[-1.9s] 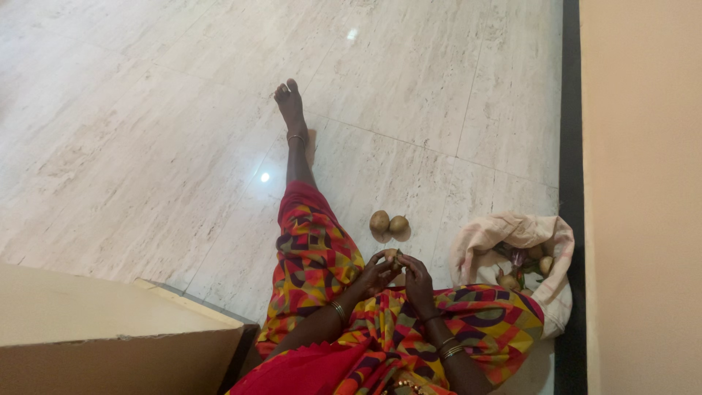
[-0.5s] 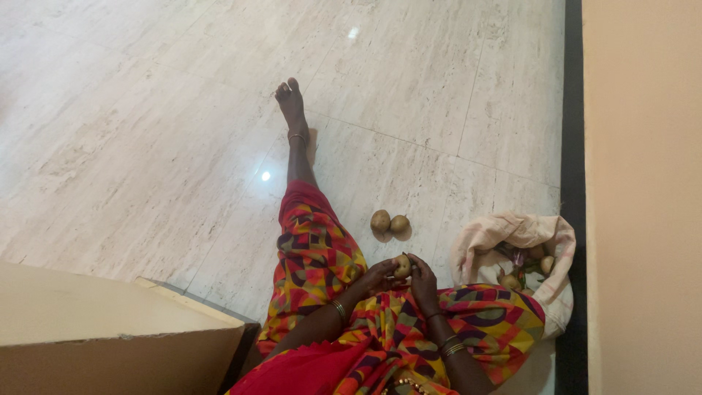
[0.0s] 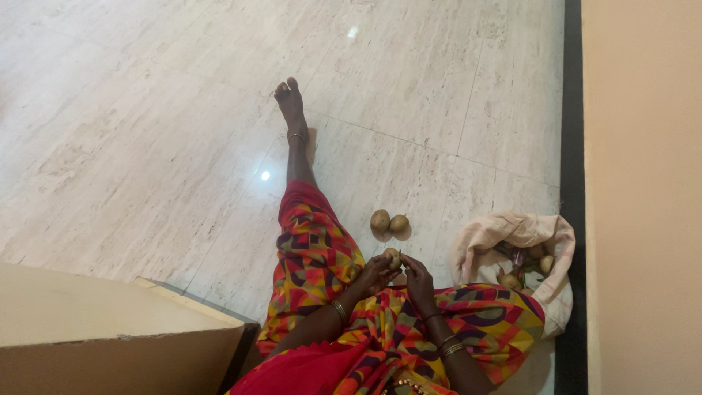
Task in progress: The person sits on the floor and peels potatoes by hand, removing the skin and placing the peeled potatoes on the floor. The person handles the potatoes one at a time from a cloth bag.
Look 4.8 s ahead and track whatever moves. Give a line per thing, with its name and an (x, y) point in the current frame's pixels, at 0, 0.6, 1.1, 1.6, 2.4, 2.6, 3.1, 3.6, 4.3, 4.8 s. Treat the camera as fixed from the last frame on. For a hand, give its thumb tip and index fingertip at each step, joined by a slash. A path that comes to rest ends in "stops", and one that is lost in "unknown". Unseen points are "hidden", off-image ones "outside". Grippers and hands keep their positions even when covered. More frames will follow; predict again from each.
brown potato: (392, 259) (401, 264) (396, 260) (402, 266) (404, 261) (398, 263) (399, 268) (396, 259) (403, 266) (409, 258)
left hand: (392, 251)/(397, 251) (397, 257)/(404, 256) (392, 254)/(396, 255) (399, 260)/(404, 259) (398, 257)/(406, 256) (387, 245)/(406, 269) (391, 248)/(408, 267) (388, 249)/(398, 254) (399, 254)/(409, 266) (406, 244)/(410, 253)
right hand: (409, 267)/(403, 255) (414, 263)/(409, 251) (409, 265)/(403, 253) (416, 260)/(409, 252) (419, 260)/(414, 251) (413, 262)/(407, 253) (413, 260)/(407, 250) (399, 268)/(400, 255) (414, 258)/(409, 252) (422, 255)/(417, 248)

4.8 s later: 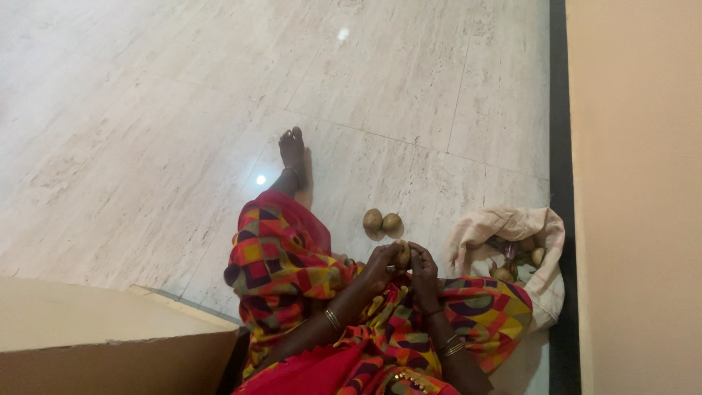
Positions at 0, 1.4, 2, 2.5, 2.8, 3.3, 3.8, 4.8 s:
brown potato: (401, 255) (448, 213) (444, 212) (456, 225) (449, 219) (447, 225) (439, 214) (434, 220)
small green chili: hidden hidden hidden (474, 221) (471, 227) (469, 228) (454, 213) (446, 215)
left hand: (398, 241)/(403, 250) (446, 219)/(442, 202) (446, 224)/(439, 197) (453, 242)/(458, 208) (448, 236)/(450, 202) (445, 240)/(450, 208) (441, 226)/(439, 201) (435, 228)/(437, 209)
right hand: (415, 252)/(409, 245) (461, 229)/(466, 212) (460, 230)/(461, 215) (475, 229)/(478, 213) (469, 233)/(474, 216) (468, 235)/(473, 219) (456, 236)/(454, 223) (454, 213)/(454, 203)

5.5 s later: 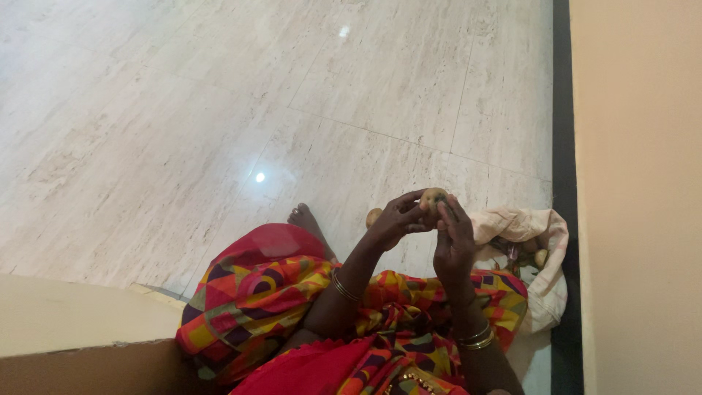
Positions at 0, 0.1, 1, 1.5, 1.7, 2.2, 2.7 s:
brown potato: (433, 204) (436, 206) (442, 221) (439, 216) (440, 222) (432, 213) (443, 228)
left hand: (425, 205)/(431, 194) (427, 210)/(434, 194) (438, 229)/(441, 207) (436, 233)/(439, 202) (438, 240)/(442, 208) (434, 231)/(431, 198) (444, 244)/(448, 204)
right hand: (442, 222)/(440, 205) (448, 219)/(447, 203) (464, 223)/(464, 206) (460, 224)/(458, 209) (462, 223)/(457, 210) (451, 228)/(447, 214) (466, 225)/(462, 211)

